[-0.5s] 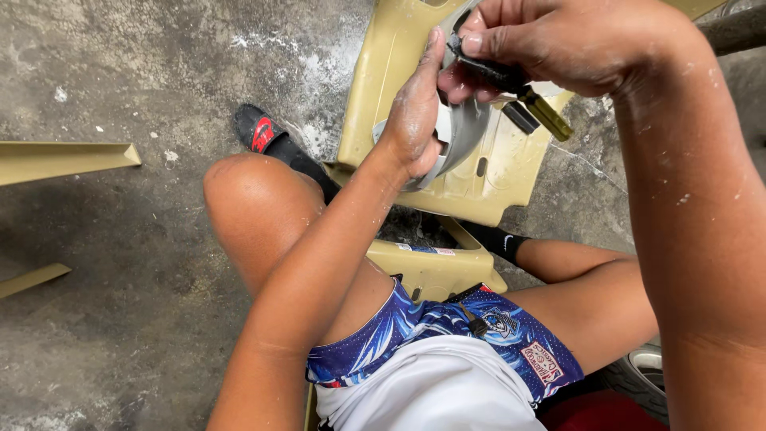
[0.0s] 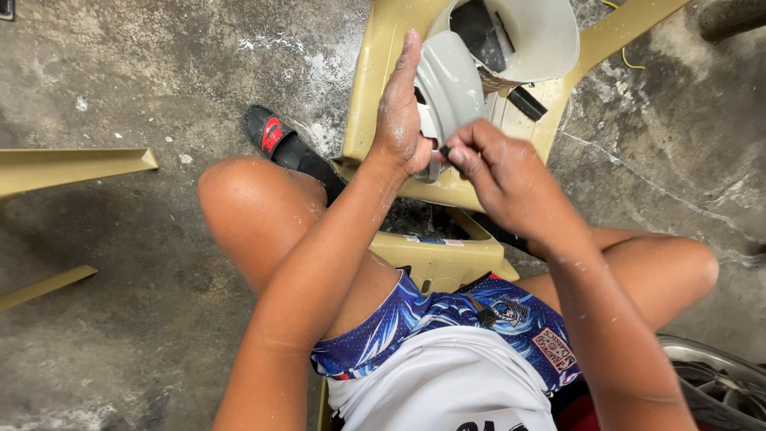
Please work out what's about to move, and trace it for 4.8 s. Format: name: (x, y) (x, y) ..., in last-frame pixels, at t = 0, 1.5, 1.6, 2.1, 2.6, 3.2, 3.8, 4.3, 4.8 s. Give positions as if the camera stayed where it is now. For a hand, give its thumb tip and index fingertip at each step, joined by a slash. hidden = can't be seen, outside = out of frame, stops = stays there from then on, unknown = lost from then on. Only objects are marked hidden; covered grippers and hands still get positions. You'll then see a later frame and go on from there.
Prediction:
gray plastic dome cover: (448, 96) (426, 110) (421, 108) (404, 117) (371, 128) (388, 138) (421, 138) (430, 146) (440, 152)
black sanding block: (527, 103) (527, 103) (527, 103) hidden hidden (454, 200) (500, 176) (507, 192) (498, 203)
small folded black sandpaper: (445, 153) hidden hidden (479, 137) stops
left hand: (409, 33)/(451, 38) (351, 49)/(417, 55) (353, 49)/(411, 51) (328, 66)/(381, 64) (272, 90)/(320, 80) (294, 140)/(335, 115) (383, 173)/(389, 149) (428, 169)/(434, 156) (454, 186)/(453, 175)
right hand: (455, 148)/(457, 150) (459, 115)/(464, 86) (460, 118)/(464, 90) unknown

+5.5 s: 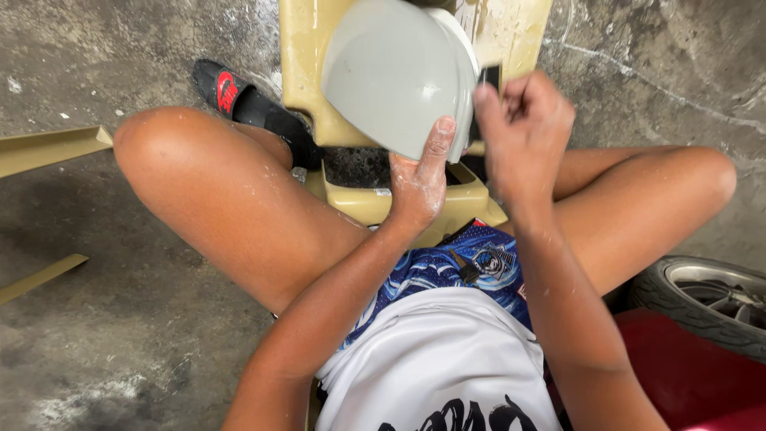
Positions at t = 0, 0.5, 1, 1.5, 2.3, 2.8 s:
gray plastic dome cover: (399, 79) (394, 70) (393, 71) (393, 71) (382, 64) (371, 72)
black sanding block: (487, 93) (467, 121) (483, 155) (458, 144) (461, 111) (434, 109)
left hand: (447, 124)/(449, 114) (423, 109)/(429, 100) (413, 107)/(409, 85) (409, 107)/(413, 87) (384, 96)/(389, 72) (360, 107)/(370, 85)
right hand: (481, 90)/(495, 106) (468, 98)/(475, 105) (475, 153)/(488, 154) (459, 134)/(466, 136) (463, 100)/(466, 101) (432, 98)/(442, 84)

